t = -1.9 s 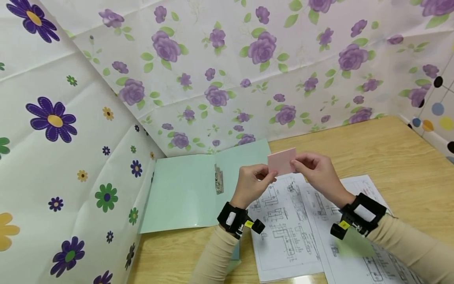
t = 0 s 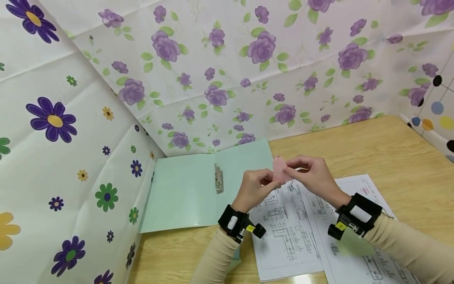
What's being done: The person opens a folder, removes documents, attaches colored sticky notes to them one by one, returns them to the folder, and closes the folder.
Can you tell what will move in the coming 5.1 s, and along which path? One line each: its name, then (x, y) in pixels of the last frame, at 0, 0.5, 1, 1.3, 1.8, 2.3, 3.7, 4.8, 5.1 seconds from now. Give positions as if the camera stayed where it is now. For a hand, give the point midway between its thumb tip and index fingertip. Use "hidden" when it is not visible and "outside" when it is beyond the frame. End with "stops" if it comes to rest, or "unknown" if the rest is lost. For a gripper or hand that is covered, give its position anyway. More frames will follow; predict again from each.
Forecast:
pink sticky note pad: (282, 170) (273, 167) (261, 160) (263, 160) (276, 162) (281, 164) (255, 161) (219, 196) (220, 203)
single pink sticky note: hidden hidden hidden hidden (286, 165) (295, 162) (303, 163) (319, 167) (318, 166)
left hand: (277, 182) (267, 177) (256, 171) (258, 171) (273, 177) (275, 178) (251, 173) (214, 202) (214, 210)
right hand: (280, 167) (291, 161) (290, 159) (286, 161) (281, 164) (282, 163) (299, 169) (313, 170) (312, 170)

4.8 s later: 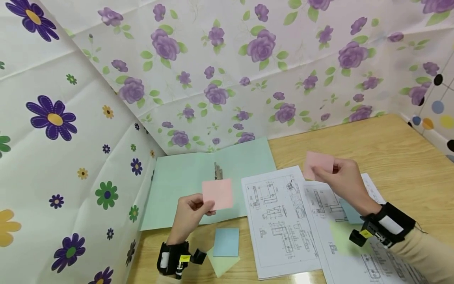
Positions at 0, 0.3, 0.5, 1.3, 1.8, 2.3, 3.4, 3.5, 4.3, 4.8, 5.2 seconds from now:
pink sticky note pad: (218, 194) (218, 202) (223, 211) (226, 238) (231, 239) stops
single pink sticky note: (319, 166) (318, 165) (317, 166) (318, 166) (318, 166) (316, 166) (302, 175) (301, 175) (289, 190) (290, 195) (287, 200)
left hand: (213, 201) (213, 208) (216, 213) (218, 240) (215, 240) (214, 226) (229, 201) (234, 197) (274, 185) (271, 185) (270, 188)
right hand: (312, 169) (311, 169) (310, 168) (310, 169) (310, 169) (311, 172) (304, 173) (303, 174) (288, 187) (288, 188) (288, 180)

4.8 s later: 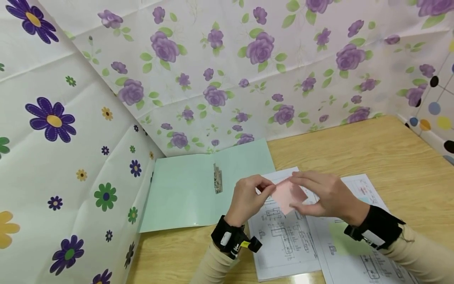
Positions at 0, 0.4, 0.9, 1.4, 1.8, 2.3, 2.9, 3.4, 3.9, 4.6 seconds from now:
single pink sticky note: (289, 196) (286, 201) (284, 203) (277, 188) (277, 195) (278, 205) (278, 208) (279, 206) (274, 209) (273, 209)
left hand: (271, 186) (270, 189) (269, 189) (261, 176) (261, 185) (263, 193) (264, 197) stops
right hand: (287, 189) (287, 181) (284, 186) (277, 174) (278, 183) (278, 191) (281, 194) (280, 194) (272, 204) (275, 212)

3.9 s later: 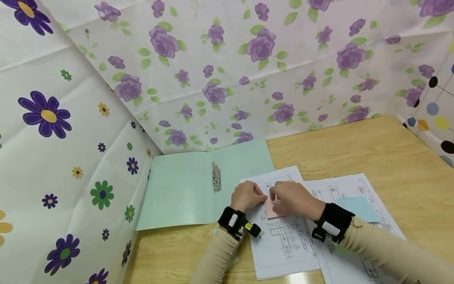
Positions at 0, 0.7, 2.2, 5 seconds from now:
left hand: (260, 197) (261, 197) (252, 208) (246, 210)
right hand: (271, 203) (274, 211) (280, 211) (365, 193)

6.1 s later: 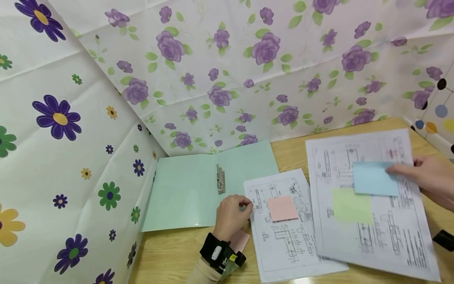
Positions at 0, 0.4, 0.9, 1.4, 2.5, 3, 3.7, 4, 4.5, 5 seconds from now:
drawing sheets with blue and green notes: (365, 204) (362, 187) (338, 187) (301, 191) (293, 214) (293, 222) stops

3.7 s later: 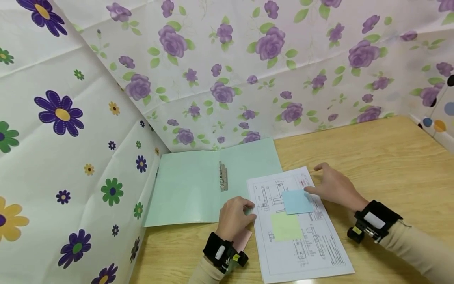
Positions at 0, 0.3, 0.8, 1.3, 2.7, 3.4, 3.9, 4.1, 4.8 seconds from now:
drawing sheets with blue and green notes: (297, 221) (297, 221) (297, 221) (297, 221) (297, 220) (302, 211) (311, 186) (315, 177) (322, 177)
left hand: (251, 209) (251, 209) (250, 208) (251, 208) (251, 208) (249, 206) (249, 202) (250, 202) (222, 187)
right hand: (305, 177) (316, 176) (331, 177) (323, 181) (292, 189) (305, 184) (317, 163) (325, 154) (332, 155)

